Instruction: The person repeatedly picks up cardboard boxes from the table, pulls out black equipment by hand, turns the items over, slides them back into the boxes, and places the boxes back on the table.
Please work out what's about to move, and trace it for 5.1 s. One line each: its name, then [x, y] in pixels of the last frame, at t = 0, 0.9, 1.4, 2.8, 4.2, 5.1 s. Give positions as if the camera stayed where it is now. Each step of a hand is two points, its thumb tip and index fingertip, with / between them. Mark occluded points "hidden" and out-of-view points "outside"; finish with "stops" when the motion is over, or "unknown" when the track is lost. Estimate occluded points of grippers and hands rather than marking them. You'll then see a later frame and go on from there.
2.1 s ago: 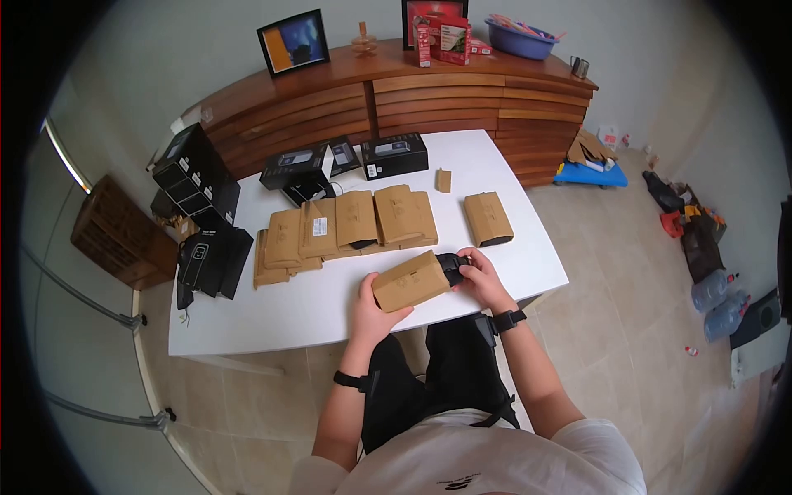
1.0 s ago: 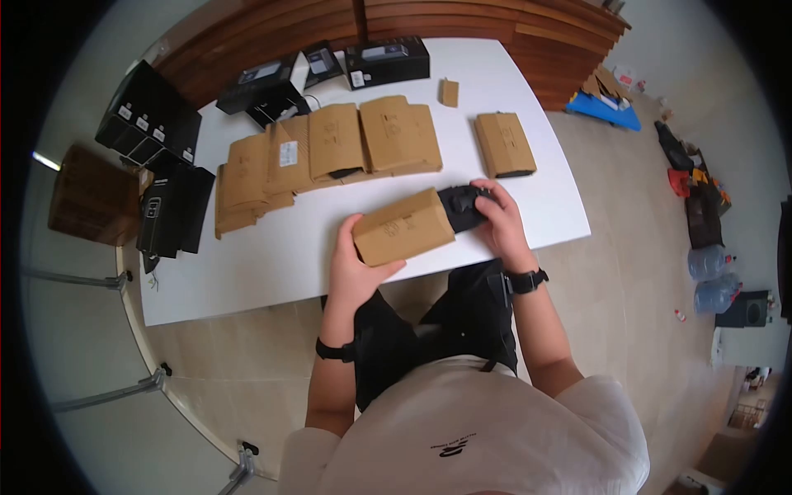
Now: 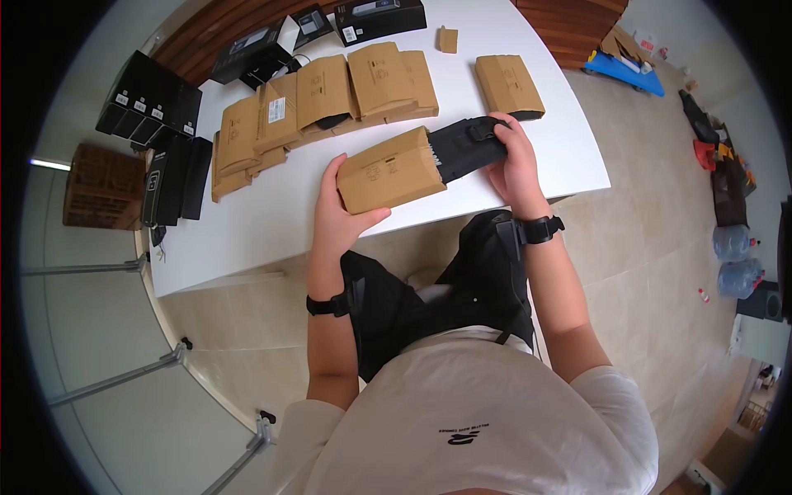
brown cardboard box: [390, 171] [390, 169] [394, 173] [465, 121] [462, 80] [462, 80]
brown cardboard box: [380, 78] [380, 78] [380, 78] [380, 78] [378, 74] [356, 176]
left hand: [387, 208]/[348, 157] [387, 207]/[345, 157] [390, 209]/[351, 158] [374, 203]/[368, 172] [363, 195]/[362, 174] [337, 208]/[340, 163]
right hand: [501, 125]/[490, 114] [493, 131]/[477, 117] [474, 143]/[456, 130] [486, 119]/[505, 85] [372, 112]/[396, 64] [366, 214]/[375, 153]

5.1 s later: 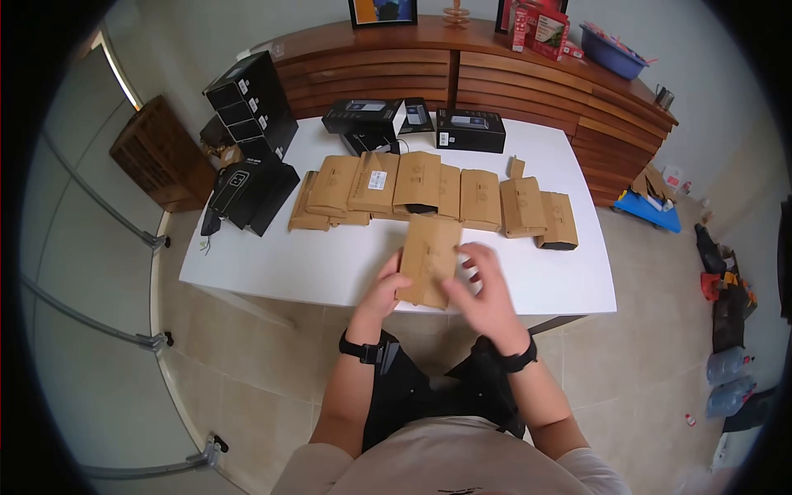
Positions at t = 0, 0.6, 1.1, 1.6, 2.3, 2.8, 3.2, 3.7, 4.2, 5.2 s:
brown cardboard box: [429, 260] [452, 253] [445, 262] [451, 276] [433, 266] [431, 264] [415, 252] [433, 263] [431, 262] [437, 269]
left hand: [410, 279]/[419, 245] [409, 258]/[412, 234] [426, 292]/[410, 235] [428, 297]/[415, 243] [411, 287]/[395, 239] [409, 285]/[393, 238] [394, 276]/[381, 237] [414, 287]/[392, 237] [412, 285]/[389, 237] [419, 293]/[395, 238]
right hand: [443, 289]/[460, 247] [487, 249]/[480, 243] [487, 264]/[477, 249] [470, 287]/[462, 277] [483, 265]/[479, 248] [482, 269]/[483, 242] [518, 254]/[513, 239] [490, 268]/[488, 249] [490, 262]/[490, 243] [489, 261]/[487, 254]

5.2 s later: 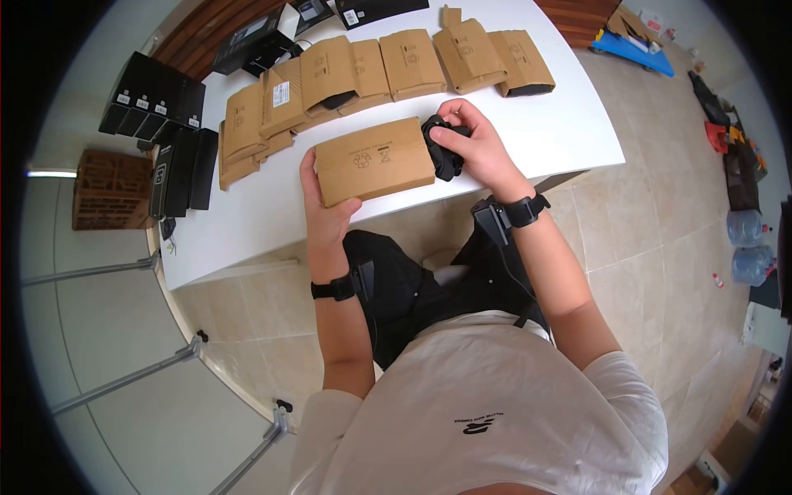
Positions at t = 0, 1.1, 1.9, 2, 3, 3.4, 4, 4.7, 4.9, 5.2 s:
brown cardboard box: [375, 161] [363, 152] [362, 151] [374, 155] [367, 148] [383, 162] [429, 33] [402, 45] stops
bundled black strap: [443, 146] [430, 136] [425, 128] [437, 140] hidden hidden hidden hidden hidden hidden
left hand: [359, 199]/[316, 147] [350, 189]/[309, 145] [348, 189]/[309, 145] [362, 191]/[318, 143] [359, 188]/[308, 146] [366, 197]/[320, 143] [333, 188]/[323, 141] [340, 181]/[335, 146] stops
right hand: [433, 130]/[430, 123] [426, 147]/[416, 119] [435, 141]/[425, 117] [428, 151]/[416, 129] [431, 133]/[416, 135] [417, 150]/[409, 115] [429, 39]/[463, 32] [347, 92]/[364, 72] [344, 102]/[363, 102] [357, 85]/[370, 89]

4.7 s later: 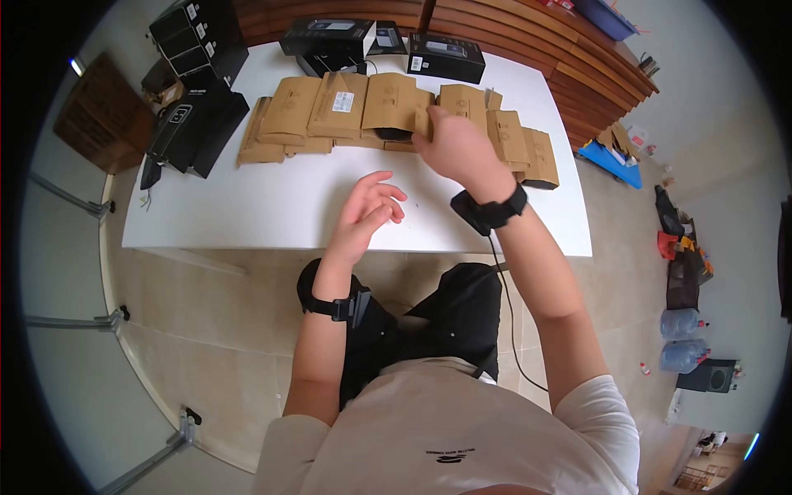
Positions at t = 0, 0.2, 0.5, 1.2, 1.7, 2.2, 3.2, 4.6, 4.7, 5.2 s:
brown cardboard box: [390, 103] [389, 102] [398, 98] [417, 201] [418, 198] [404, 194] [396, 179] [397, 185] [403, 192] [426, 207]
black holster case: [392, 134] [388, 133] [398, 127] hidden hidden [467, 204] [505, 187] [474, 210] [479, 222] [480, 231]
left hand: [386, 207]/[390, 174] [388, 207]/[391, 178] [389, 205]/[393, 178] [374, 192]/[372, 162] [392, 200]/[377, 162] [378, 193]/[371, 162] [377, 191]/[361, 157] [377, 187]/[370, 158] [383, 191]/[373, 158] [415, 207]/[403, 169]
right hand: [421, 133]/[435, 122] [408, 139]/[419, 146] [422, 130]/[428, 138] [461, 197]/[457, 192] [452, 219]/[458, 189] [465, 221]/[478, 196] [524, 189]/[517, 176] [477, 217]/[473, 191] [472, 220]/[468, 195] [497, 183]/[485, 194]

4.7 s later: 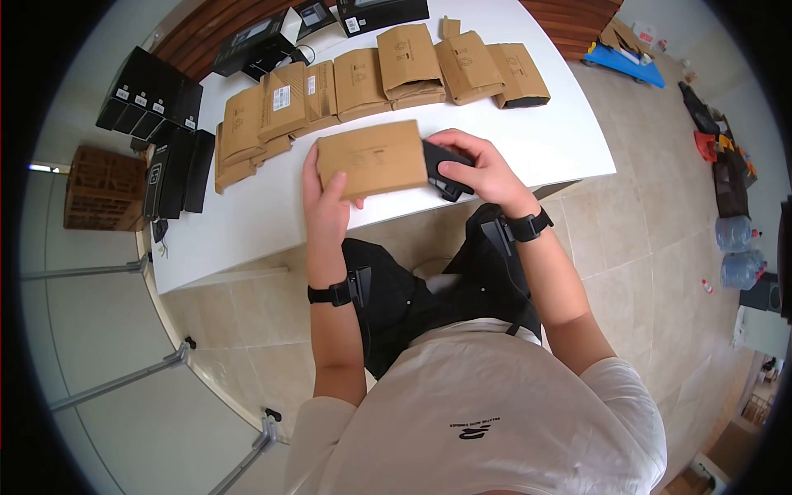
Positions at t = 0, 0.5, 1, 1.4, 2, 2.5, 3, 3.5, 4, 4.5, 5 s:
brown cardboard box: [372, 158] [401, 166] [373, 152] [372, 154] [373, 157] [378, 155] [320, 110] [357, 62] stops
black holster case: [448, 170] [457, 177] [426, 150] [425, 148] [420, 164] [402, 138] [385, 116] [369, 95] stops
cardboard box with white label: [282, 99] [282, 99] [282, 99] [282, 99] [282, 99] [282, 99] [282, 99] [282, 99] [282, 99] [291, 90] [303, 130]
left hand: [336, 170]/[321, 141] [374, 175]/[356, 139] [342, 167]/[327, 140] [337, 167]/[326, 141] [336, 169]/[330, 142] [341, 169]/[331, 143] [334, 145]/[318, 129] [360, 78]/[316, 80] [305, 105]/[258, 101] [315, 108]/[272, 92] [310, 168]/[265, 126]
right hand: [440, 169]/[429, 142] [463, 117]/[455, 134] [448, 141]/[425, 138] [427, 159]/[419, 132] [426, 162]/[418, 140] [430, 154]/[413, 146] [460, 133]/[442, 110] [446, 143]/[434, 117] [440, 152]/[424, 135] [436, 154]/[423, 138] [438, 146]/[424, 129]

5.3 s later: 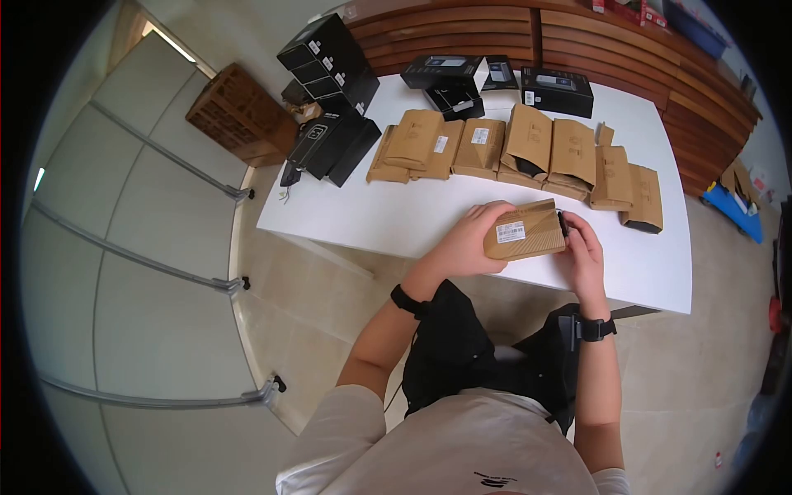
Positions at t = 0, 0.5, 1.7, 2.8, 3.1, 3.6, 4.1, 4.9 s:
cardboard box with white label: [523, 230] [516, 222] [527, 226] [523, 229] [524, 227] [523, 224] [509, 209] [524, 233]
black pouch with cord: [563, 224] [564, 221] [562, 234] [565, 241] [565, 243] [571, 233] [583, 221] [570, 241]
left hand: [502, 262]/[512, 209] [501, 252]/[495, 192] [500, 254]/[502, 198] [497, 254]/[499, 197] [498, 251]/[496, 194] [498, 249]/[493, 193] [483, 229]/[479, 190] [497, 256]/[501, 208]
right hand: [574, 232]/[568, 211] [559, 238]/[564, 215] [559, 248]/[560, 226] [558, 256]/[561, 235] [565, 234]/[569, 212] [573, 228]/[577, 212] [612, 229]/[607, 214] [584, 230]/[579, 219]

